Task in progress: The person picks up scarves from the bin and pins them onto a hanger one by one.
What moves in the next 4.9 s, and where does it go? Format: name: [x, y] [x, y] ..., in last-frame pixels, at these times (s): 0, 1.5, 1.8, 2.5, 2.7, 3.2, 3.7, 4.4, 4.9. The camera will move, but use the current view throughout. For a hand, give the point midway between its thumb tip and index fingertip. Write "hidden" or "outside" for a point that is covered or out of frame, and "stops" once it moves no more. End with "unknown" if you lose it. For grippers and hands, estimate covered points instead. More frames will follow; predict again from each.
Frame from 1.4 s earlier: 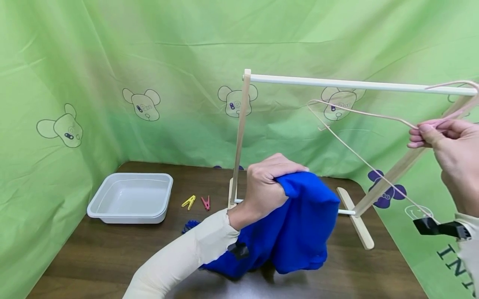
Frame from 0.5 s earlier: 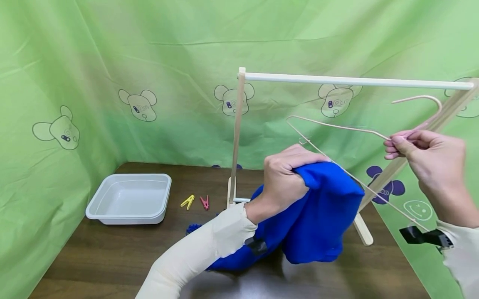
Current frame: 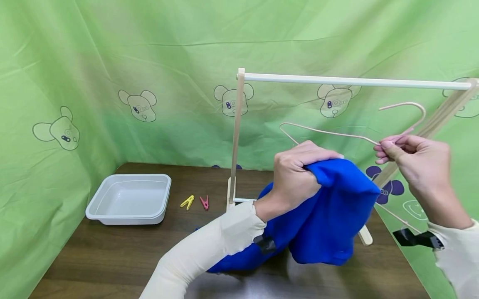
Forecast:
blue fringed scarf: [318, 214] [328, 208] [327, 206] [322, 207] [317, 207] [307, 212] [299, 217] [291, 225] [293, 226]
pink wire hanger: [372, 153] [366, 162] [366, 163] [362, 166] [360, 165] [356, 165] [353, 165] [345, 172] [345, 172]
left hand: [346, 156] [358, 141] [360, 138] [355, 144] [347, 146] [333, 151] [326, 160] [316, 180] [316, 179]
right hand: [390, 144] [387, 154] [388, 157] [383, 156] [380, 157] [376, 156] [372, 158] [364, 164] [364, 166]

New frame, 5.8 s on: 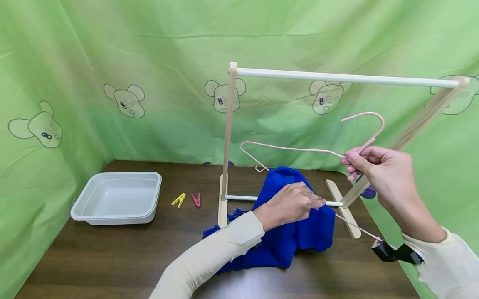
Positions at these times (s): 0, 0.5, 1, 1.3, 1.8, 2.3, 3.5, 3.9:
blue fringed scarf: [283, 231] [284, 229] [291, 223] [292, 224] [289, 229] [281, 224] [284, 222] hidden
pink wire hanger: [337, 164] [330, 163] [323, 166] [316, 168] [315, 173] [322, 168] [306, 173] hidden
left hand: [330, 203] [330, 196] [335, 177] [336, 175] [335, 196] [343, 220] [334, 192] unknown
right hand: [357, 157] [348, 154] [342, 162] [336, 164] [334, 168] [340, 161] [325, 167] unknown

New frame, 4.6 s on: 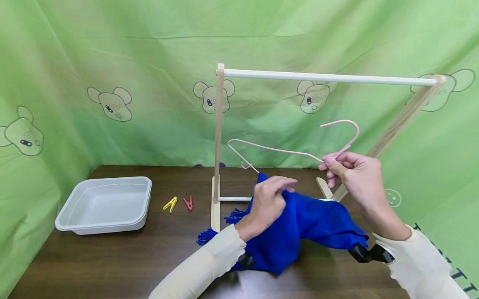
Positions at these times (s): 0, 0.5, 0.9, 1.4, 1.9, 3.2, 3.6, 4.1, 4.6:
blue fringed scarf: [290, 224] [296, 216] [293, 220] [288, 219] [288, 217] [276, 214] [273, 216] [276, 213] [285, 217]
pink wire hanger: [317, 168] [344, 150] [345, 156] [339, 165] [339, 169] [315, 162] [306, 165] [298, 167] [294, 170]
left hand: [298, 184] [269, 182] [290, 205] [295, 181] [291, 163] [334, 217] [325, 212] [324, 191] [328, 168]
right hand: [334, 159] [363, 142] [364, 146] [357, 158] [359, 164] [333, 156] [323, 160] [314, 161] [312, 166]

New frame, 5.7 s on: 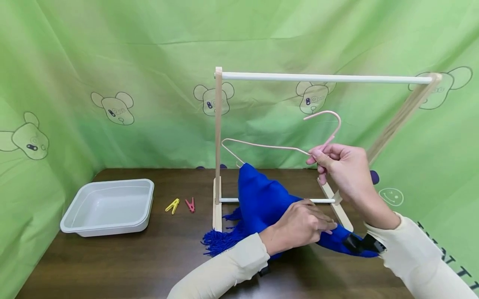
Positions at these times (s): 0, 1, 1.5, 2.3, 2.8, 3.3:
blue fringed scarf: [275, 212] [277, 216] [292, 228] [314, 212] [324, 208] hidden
pink wire hanger: [305, 162] [293, 171] [311, 166] [349, 143] [359, 133] hidden
left hand: [344, 225] [352, 209] [321, 200] [272, 179] [287, 183] unknown
right hand: [321, 155] [310, 165] [328, 160] [369, 132] [382, 120] unknown

